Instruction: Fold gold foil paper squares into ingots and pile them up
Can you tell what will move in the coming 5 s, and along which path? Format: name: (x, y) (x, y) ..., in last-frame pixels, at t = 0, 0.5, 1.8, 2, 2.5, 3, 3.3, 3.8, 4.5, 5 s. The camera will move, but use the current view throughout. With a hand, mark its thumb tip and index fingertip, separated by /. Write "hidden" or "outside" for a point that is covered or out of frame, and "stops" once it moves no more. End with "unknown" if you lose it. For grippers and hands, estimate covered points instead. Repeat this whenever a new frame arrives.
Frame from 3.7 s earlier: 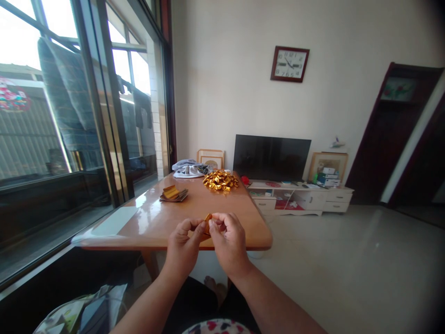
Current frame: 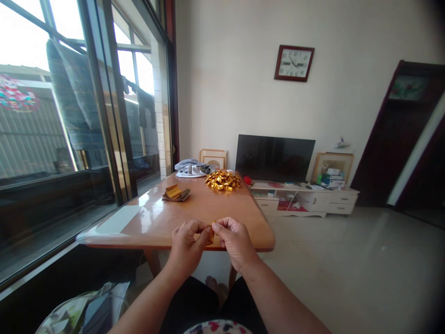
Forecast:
folded gold foil paper: (212, 235) (212, 230) (210, 240) (209, 237) (214, 226) stops
right hand: (215, 224)/(217, 229) (218, 224)/(217, 232) (222, 227)/(223, 233) (224, 223)/(224, 229) (228, 218)/(227, 224) (225, 223)/(224, 223) (223, 224)/(223, 224) (218, 227)/(221, 228) (221, 231)/(217, 228) (221, 230)/(218, 221)

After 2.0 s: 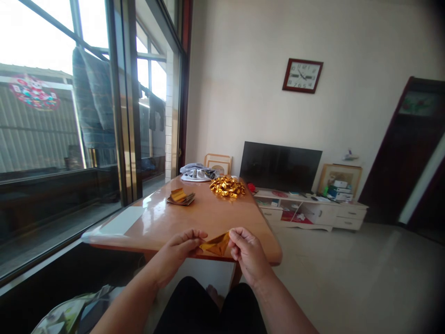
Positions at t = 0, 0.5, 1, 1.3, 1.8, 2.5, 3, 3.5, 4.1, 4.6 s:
folded gold foil paper: (216, 245) (221, 233) (221, 232) (219, 233) stops
left hand: (202, 238)/(207, 236) (211, 232)/(213, 236) (210, 232)/(213, 232) (210, 232)/(212, 233) (211, 232)/(213, 237) (213, 240)/(214, 238) stops
right hand: (232, 232)/(232, 238) (236, 226)/(235, 233) (233, 232)/(231, 232) (231, 232)/(230, 233) (226, 236)/(228, 236) (227, 239)/(223, 236) (228, 239)/(225, 229) stops

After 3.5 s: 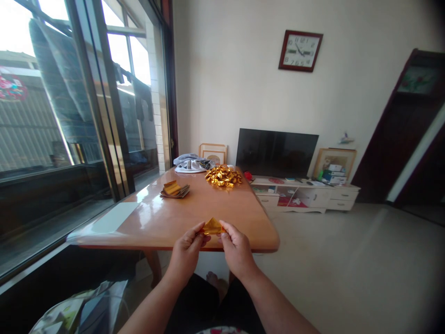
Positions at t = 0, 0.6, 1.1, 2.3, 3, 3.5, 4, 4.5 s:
right hand: (223, 234)/(218, 221) (222, 234)/(218, 221) (222, 234)/(218, 222) (222, 236)/(215, 222) (224, 234)/(219, 225) (226, 233)/(219, 226) (225, 233)/(217, 224) (226, 233)/(221, 235)

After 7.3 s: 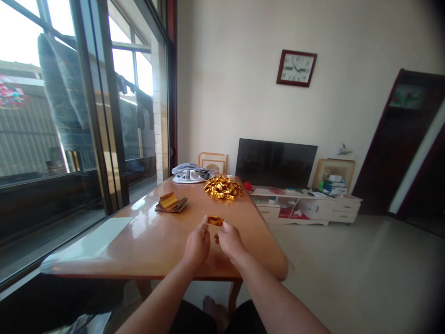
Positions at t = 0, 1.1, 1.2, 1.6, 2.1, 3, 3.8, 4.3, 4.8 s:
folded gold foil paper: (215, 221) (211, 210) (211, 211) (212, 209) (213, 209) (214, 211) stops
left hand: (209, 229)/(208, 216) (205, 208)/(207, 210) (205, 209)/(207, 210) (203, 207)/(205, 207) (207, 209)/(210, 207) (209, 208)/(209, 208) (210, 212)/(209, 213) (210, 215)/(211, 217) (210, 210)/(211, 208)
right hand: (219, 233)/(215, 224) (216, 217)/(219, 202) (214, 217)/(216, 203) (216, 213)/(215, 205) (214, 213)/(215, 207) (221, 213)/(220, 216) stops

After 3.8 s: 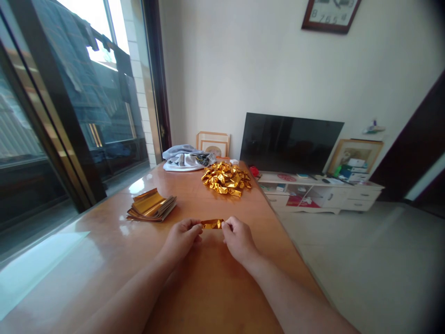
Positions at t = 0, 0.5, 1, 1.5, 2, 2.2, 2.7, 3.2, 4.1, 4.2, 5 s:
left hand: (205, 228)/(205, 228) (206, 232)/(208, 232) (204, 227)/(207, 219) (213, 231)/(217, 225) (213, 234)/(215, 231) (213, 231)/(214, 230) (212, 230)/(213, 228) (212, 230)/(212, 226) (203, 222)/(205, 221) (204, 220)/(207, 220) (208, 228)/(211, 215)
right hand: (225, 223)/(226, 232) (224, 226)/(223, 234) (224, 227)/(224, 234) (223, 226)/(220, 232) (217, 229)/(218, 221) (217, 230)/(217, 222) (217, 230)/(217, 229) (220, 224)/(221, 223) (226, 221)/(229, 221) (226, 221)/(228, 222) (222, 229)/(217, 215)

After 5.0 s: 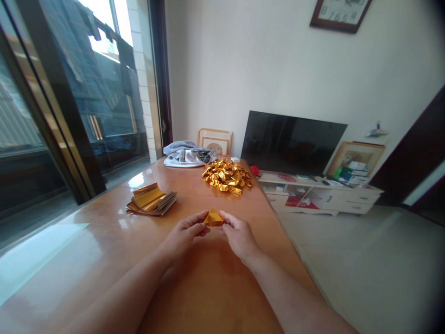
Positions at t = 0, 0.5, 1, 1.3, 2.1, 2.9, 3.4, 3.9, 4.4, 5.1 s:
left hand: (208, 224)/(211, 211) (208, 227)/(213, 214) (207, 220)/(206, 225) (208, 223)/(207, 223) (213, 230)/(210, 223) (212, 226)/(209, 221) (213, 226)/(208, 223) (214, 232)/(213, 225) (204, 220)/(203, 221) (205, 223)/(201, 222)
right hand: (222, 226)/(217, 212) (221, 227)/(214, 215) (223, 224)/(221, 221) (222, 223)/(220, 221) (224, 221)/(219, 223) (219, 224)/(217, 224) (217, 226)/(214, 225) (219, 227)/(219, 229) (223, 225)/(221, 228) (221, 222)/(226, 216)

